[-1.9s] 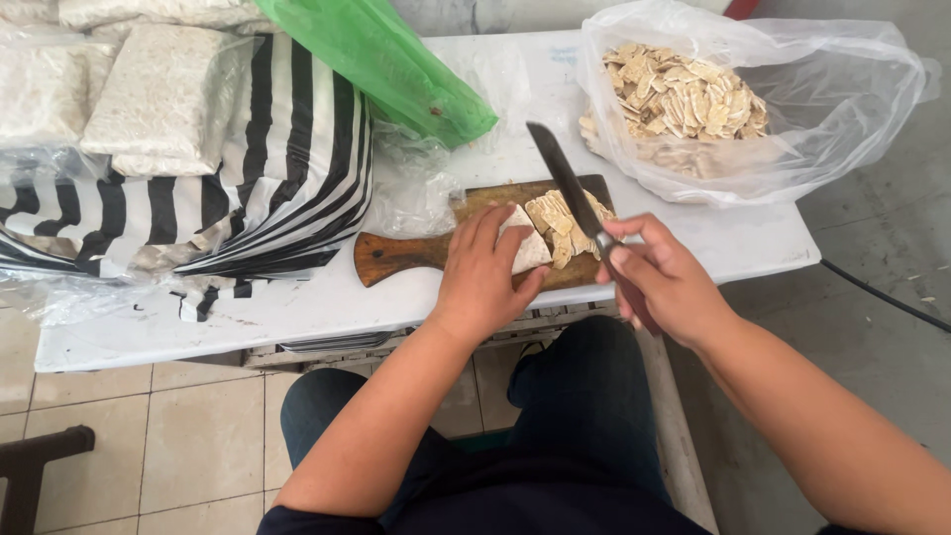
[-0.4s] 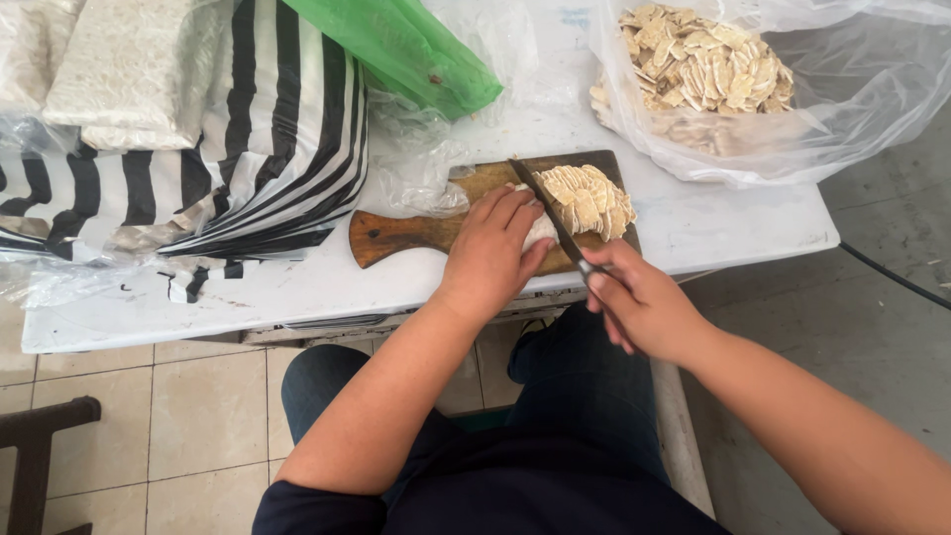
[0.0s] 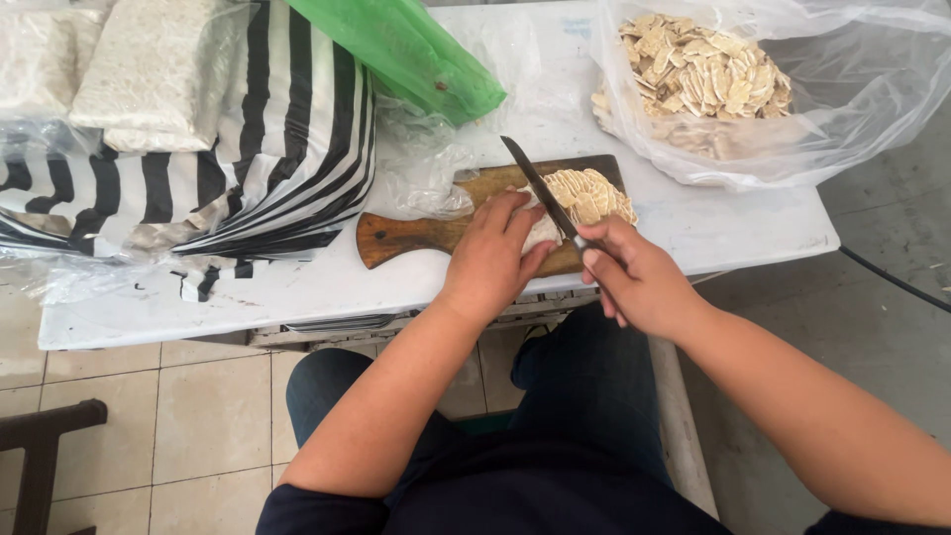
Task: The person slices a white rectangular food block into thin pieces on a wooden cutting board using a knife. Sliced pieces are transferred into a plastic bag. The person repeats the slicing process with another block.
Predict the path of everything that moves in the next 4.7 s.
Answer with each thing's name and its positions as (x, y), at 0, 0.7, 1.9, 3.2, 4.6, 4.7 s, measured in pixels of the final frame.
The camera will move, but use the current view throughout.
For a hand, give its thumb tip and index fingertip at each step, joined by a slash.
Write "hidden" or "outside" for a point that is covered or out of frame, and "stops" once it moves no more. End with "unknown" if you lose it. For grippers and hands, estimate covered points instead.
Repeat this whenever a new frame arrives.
knife with wooden handle: (568, 229) (562, 229) (577, 261) (569, 249) (567, 260) (557, 248)
right hand: (589, 260)/(576, 235) (581, 254)/(569, 232) (603, 290)/(585, 266) (594, 279)/(579, 254) (592, 292)/(576, 267) (577, 276)/(565, 254)

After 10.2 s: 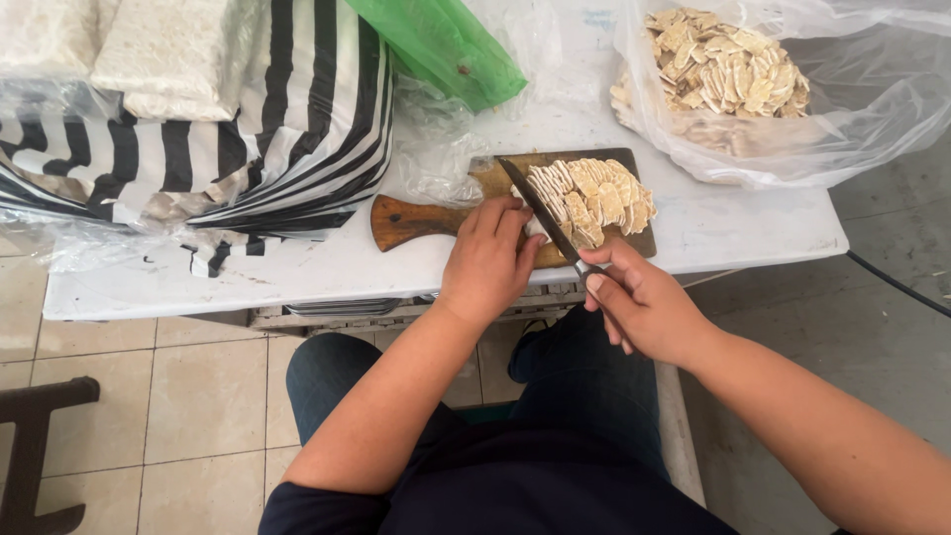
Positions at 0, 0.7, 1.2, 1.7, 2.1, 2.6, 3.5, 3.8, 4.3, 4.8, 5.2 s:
knife with wooden handle: (571, 254) (555, 234) (577, 264) (568, 252) (609, 296) (590, 272) (572, 265) (634, 323) (590, 279) (583, 274) (592, 287)
right hand: (593, 286)/(579, 258) (572, 259)/(561, 236) (595, 293)/(582, 269) (588, 278)/(574, 257) (637, 325)/(618, 302) (614, 300)/(594, 274) (597, 293)/(571, 250) (663, 353)/(631, 307) (615, 312)/(589, 266) (607, 304)/(581, 259) (616, 315)/(588, 272)

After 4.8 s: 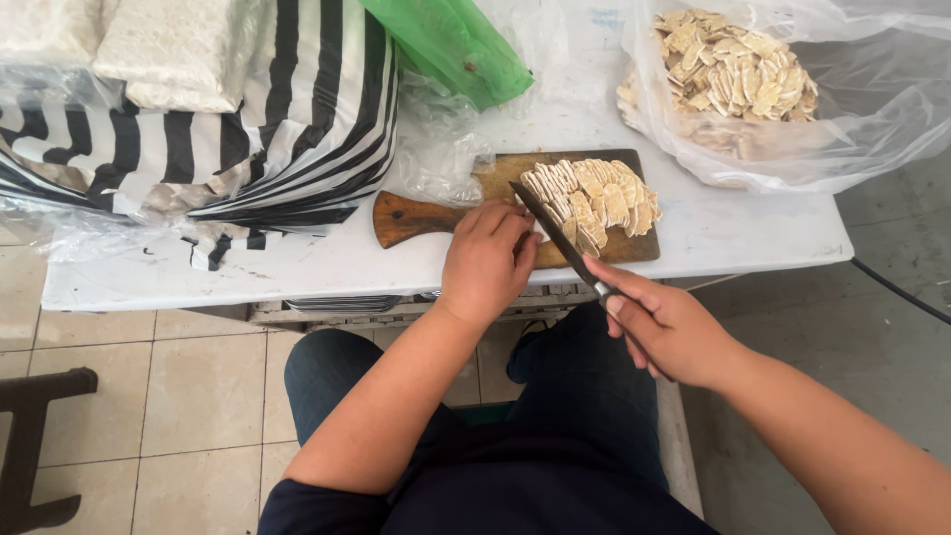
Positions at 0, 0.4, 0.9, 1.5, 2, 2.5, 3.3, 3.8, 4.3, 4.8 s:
knife with wooden handle: (588, 276) (597, 290) (613, 304) (586, 283) (628, 316) (593, 292) (658, 310) (636, 283) (650, 283) (666, 264)
green plastic bag: (452, 45) (452, 45) (452, 45) (452, 45) (452, 45) (452, 45) (452, 45) (452, 45) outside outside
left hand: (534, 238)/(529, 225) (533, 234)/(528, 226) (534, 237)/(528, 228) (532, 233)/(528, 229) (531, 237)/(529, 233) (531, 235)/(529, 231) (476, 204)/(467, 187) (487, 114)/(477, 149) (492, 11)/outside outside
right hand: (612, 308)/(586, 261) (621, 318)/(593, 275) (639, 336)/(611, 289) (608, 308)/(582, 267) (656, 348)/(630, 299) (619, 318)/(588, 275) (691, 343)/(663, 295) (667, 316)/(646, 265) (678, 319)/(660, 268) (693, 303)/(680, 253)

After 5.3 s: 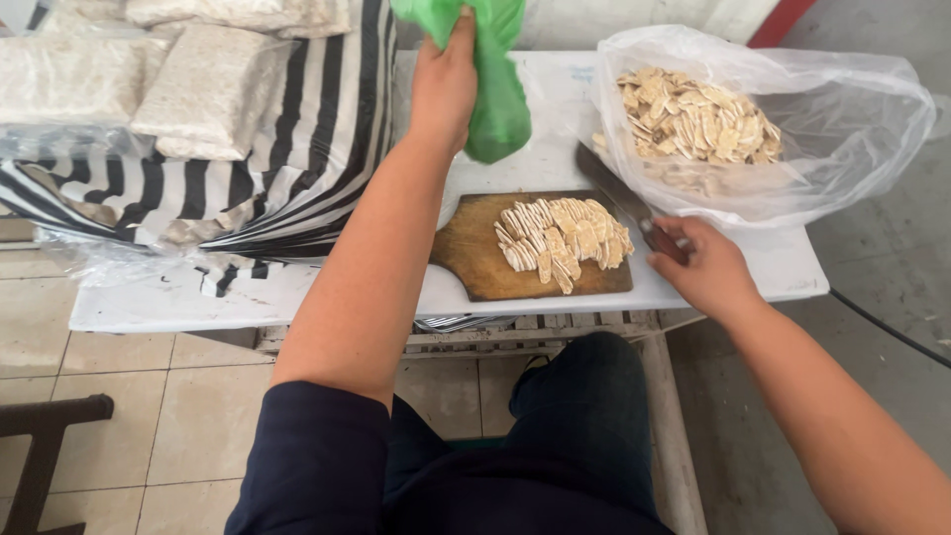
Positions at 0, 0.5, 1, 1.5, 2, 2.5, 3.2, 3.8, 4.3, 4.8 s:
knife with wooden handle: (636, 213) (629, 212) (629, 212) (629, 212) (629, 212) (629, 212) (629, 212) (629, 212) (634, 221) (783, 173)
green plastic bag: (483, 59) (565, 137) (880, 337) (742, 352) (673, 371) (677, 356) (675, 331) stops
left hand: (464, 12)/(474, 13) (553, 87)/(559, 88) (735, 395)/(708, 327) (666, 389)/(667, 375) (642, 420)/(628, 361) (621, 395)/(622, 347) (588, 403)/(602, 372) (444, 288)/(441, 228) (445, 275)/(433, 243) (429, 280)/(418, 239)
right hand: (652, 261)/(659, 223) (595, 287)/(646, 177) (804, 360)/(808, 347) (718, 372)/(712, 352) (667, 379)/(675, 357) (670, 349)/(661, 339) (650, 297)/(642, 300) (682, 287)/(697, 259) (659, 262)/(668, 240) (823, 227)/(827, 192)

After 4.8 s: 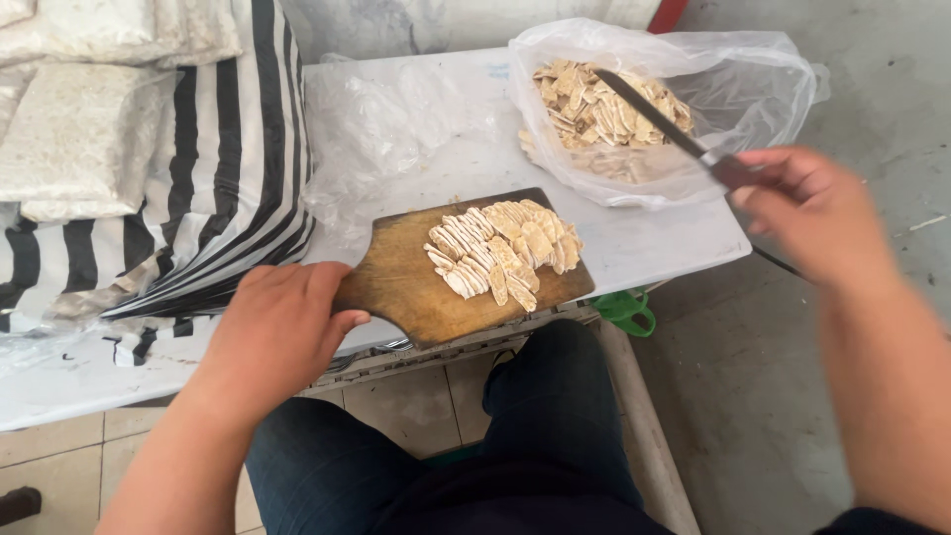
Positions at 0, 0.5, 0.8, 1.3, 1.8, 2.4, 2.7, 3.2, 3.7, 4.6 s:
knife with wooden handle: (698, 152) (739, 49) (774, 81) (656, 142) (675, 131) (704, 120) (698, 122) (659, 164) (538, 244) (519, 241)
wooden cutting board: (446, 270) (522, 162) (569, 115) (568, 86) (567, 92) (571, 94) (530, 102) (473, 289) (438, 247) (440, 239)
pile of thin food slices: (502, 250) (578, 139) (616, 96) (635, 77) (648, 84) (681, 83) (645, 99) stops
left hand: (363, 316)/(343, 274) (439, 210)/(407, 170) (504, 150)/(468, 122) (533, 115)/(494, 84) (538, 118)/(497, 89) (526, 120)/(482, 90) (463, 128)/(423, 95) (387, 320)/(368, 283) (370, 292)/(352, 253) (359, 234)/(340, 223)
right hand: (743, 197)/(741, 162) (756, 86)/(767, 55) (803, 120)/(804, 86) (698, 184)/(681, 151) (713, 167)/(699, 141) (731, 148)/(721, 128) (726, 150)/(717, 131) (699, 202)/(691, 174) (578, 280)/(571, 245) (561, 282)/(557, 245)

